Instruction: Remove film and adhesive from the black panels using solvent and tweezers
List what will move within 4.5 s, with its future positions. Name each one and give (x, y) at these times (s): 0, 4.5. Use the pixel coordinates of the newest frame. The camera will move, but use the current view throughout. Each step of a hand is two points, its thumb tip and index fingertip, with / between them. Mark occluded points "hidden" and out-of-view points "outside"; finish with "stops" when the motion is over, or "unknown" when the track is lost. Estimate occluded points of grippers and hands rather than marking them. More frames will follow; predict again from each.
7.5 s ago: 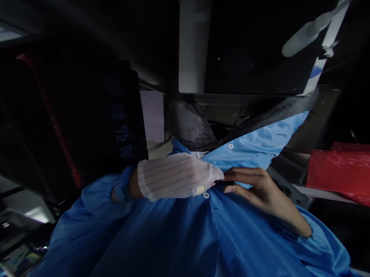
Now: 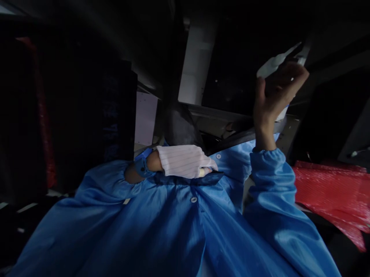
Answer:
translucent white solvent squeeze bottle: (271, 66) (252, 82)
glossy black panel: (190, 179) (206, 178)
left hand: (207, 166)/(216, 168) (208, 168)/(199, 174)
right hand: (256, 79)/(264, 63) (236, 171)/(234, 182)

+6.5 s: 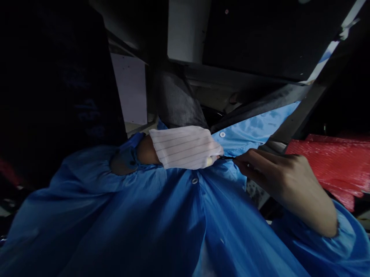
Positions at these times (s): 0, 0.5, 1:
glossy black panel: (217, 160) (201, 158) (187, 156)
right hand: (242, 160)/(240, 164) (243, 157)/(240, 155) (333, 117)/(320, 73)

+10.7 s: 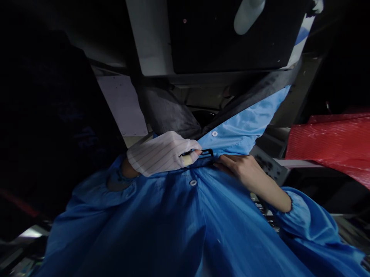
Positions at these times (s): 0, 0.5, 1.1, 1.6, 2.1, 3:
glossy black panel: (195, 161) (189, 160) (186, 160) (182, 159) (183, 177) (187, 205)
right hand: (217, 162)/(221, 168) (216, 163)/(220, 169) (215, 165)/(217, 168) (208, 180)/(208, 177) (213, 184)/(207, 178) (194, 211)/(199, 210)

